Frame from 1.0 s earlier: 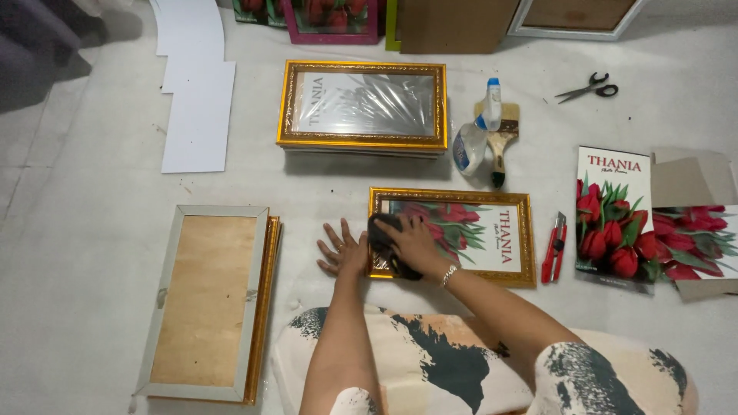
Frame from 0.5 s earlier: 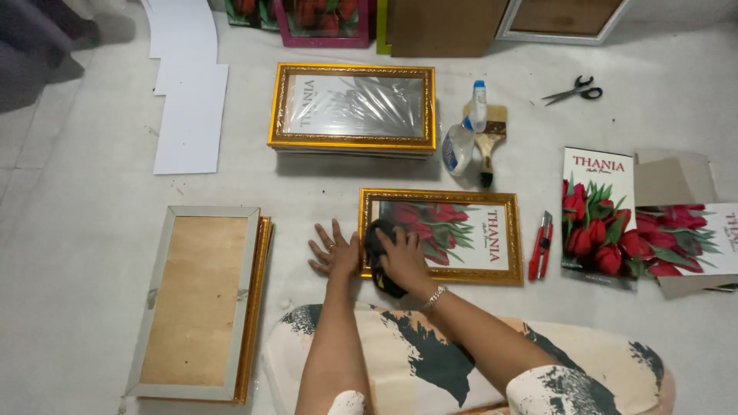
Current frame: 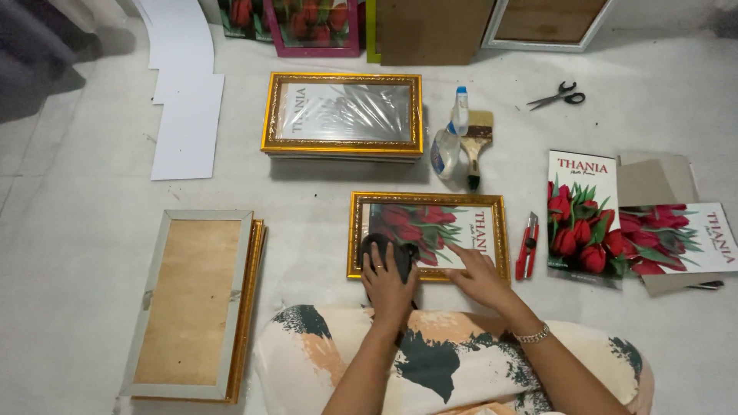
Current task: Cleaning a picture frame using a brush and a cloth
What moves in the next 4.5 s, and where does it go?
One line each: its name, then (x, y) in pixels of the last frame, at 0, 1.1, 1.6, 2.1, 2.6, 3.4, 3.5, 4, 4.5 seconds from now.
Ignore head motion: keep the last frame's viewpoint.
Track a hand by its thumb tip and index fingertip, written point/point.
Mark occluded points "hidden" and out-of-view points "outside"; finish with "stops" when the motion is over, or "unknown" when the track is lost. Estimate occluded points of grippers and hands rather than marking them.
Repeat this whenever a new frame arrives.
black cleaning cloth: (386, 258) (394, 221) (415, 259) (433, 231) (446, 219) (462, 217) (467, 226) (468, 224) (467, 264)
left hand: (415, 267)/(390, 245) (413, 231)/(412, 205) (435, 277)/(437, 252) (454, 248)/(456, 223) (465, 235)/(468, 210) (488, 229)/(487, 207) (498, 242)/(496, 219) (493, 235)/(495, 211) (496, 287)/(495, 264)
right hand: (444, 273)/(448, 246) (478, 237)/(497, 221) (481, 236)/(504, 224) (486, 230)/(508, 222) (486, 230)/(504, 222) (499, 218)/(509, 219) (509, 217)/(515, 218) stops

